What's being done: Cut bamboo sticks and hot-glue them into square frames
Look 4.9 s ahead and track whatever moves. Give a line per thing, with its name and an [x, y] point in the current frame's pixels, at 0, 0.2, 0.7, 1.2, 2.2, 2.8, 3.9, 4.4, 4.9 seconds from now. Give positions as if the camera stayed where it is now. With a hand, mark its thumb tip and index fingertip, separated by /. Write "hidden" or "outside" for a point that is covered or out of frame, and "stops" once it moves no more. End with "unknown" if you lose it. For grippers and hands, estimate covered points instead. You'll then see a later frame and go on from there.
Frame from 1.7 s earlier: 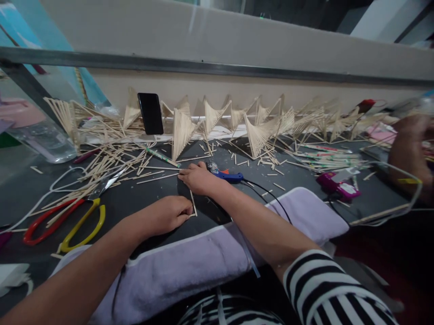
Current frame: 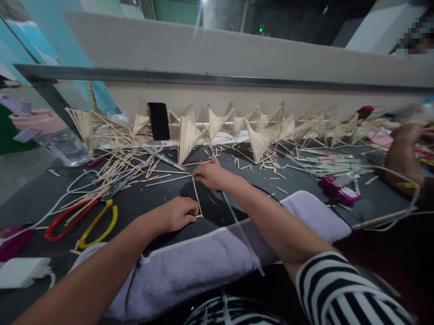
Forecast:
blue hot glue gun: [228, 178] [228, 178] [228, 178] [228, 178] [228, 178] [228, 178] [228, 178] [221, 175] [218, 175]
single bamboo stick: [168, 181] [168, 181] [168, 181] [163, 176] [182, 173] [188, 177] [162, 174] [165, 179] [165, 181]
left hand: [196, 219]/[195, 220] [195, 218]/[195, 220] [195, 215]/[197, 219] [168, 181]/[169, 182] [186, 191]/[190, 193] [191, 199]/[192, 206] [171, 179]/[174, 176] [176, 184]/[181, 184] [177, 181]/[180, 183]
right hand: [199, 180]/[194, 180] [207, 200]/[204, 202] [206, 214]/[202, 209] [204, 215]/[199, 211] [204, 190]/[203, 191] [210, 204]/[209, 210] [223, 190]/[218, 194] [233, 182]/[225, 169] [213, 183]/[216, 184]

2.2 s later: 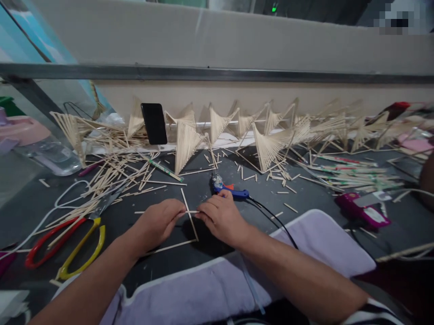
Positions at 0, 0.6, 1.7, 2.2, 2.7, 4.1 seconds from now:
blue hot glue gun: [228, 190] [228, 190] [228, 190] [221, 190] [218, 195] [212, 223]
single bamboo stick: [167, 212] [165, 240] [147, 202] [151, 209] [150, 212] [150, 226]
left hand: [179, 215]/[184, 216] [182, 232]/[184, 240] [163, 197]/[168, 192] [169, 204]/[175, 200] [170, 200]/[175, 200] [175, 206]/[176, 210]
right hand: [199, 215]/[199, 213] [204, 243]/[203, 249] [221, 221]/[216, 224] [235, 199]/[226, 182] [211, 205]/[215, 203] [216, 229]/[215, 224]

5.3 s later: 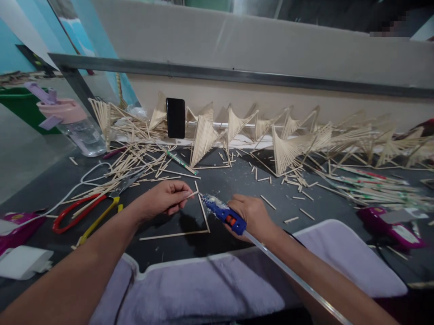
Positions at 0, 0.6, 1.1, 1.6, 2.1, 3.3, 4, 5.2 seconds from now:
blue hot glue gun: [226, 216] [243, 184] [248, 187] stops
single bamboo stick: [176, 201] [159, 195] [159, 189] [167, 191] [174, 180] stops
left hand: [193, 196]/[191, 202] [178, 189]/[177, 190] [175, 186]/[172, 184] [181, 187]/[179, 189] [188, 182]/[185, 183] [189, 179]/[189, 183] stops
right hand: [229, 220]/[232, 217] [249, 197]/[249, 182] [200, 206]/[190, 200] [201, 206]/[196, 199] stops

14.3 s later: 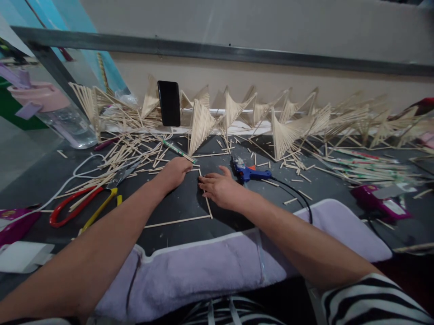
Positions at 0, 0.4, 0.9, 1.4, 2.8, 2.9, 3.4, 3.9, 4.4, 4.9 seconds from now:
blue hot glue gun: [249, 173] [249, 173] [249, 173] [249, 173] [249, 173] [249, 173] [243, 174] [236, 171] [226, 167] [331, 115]
single bamboo stick: [175, 171] [175, 171] [175, 170] [174, 170] [170, 175] [170, 175] [171, 176] [169, 172] [170, 174] [183, 192]
left hand: [189, 169]/[191, 172] [188, 169]/[190, 173] [188, 169]/[190, 172] [189, 170]/[191, 172] [175, 177]/[179, 174] [175, 177]/[179, 176] [169, 176]/[176, 175] [173, 169]/[177, 171] [183, 178]/[185, 174] [202, 198]/[208, 193]
right hand: [204, 193]/[200, 190] [204, 193]/[199, 189] [204, 193]/[199, 189] [204, 193]/[199, 189] [228, 190]/[219, 185] [233, 188]/[223, 181] [260, 179]/[251, 166] unknown

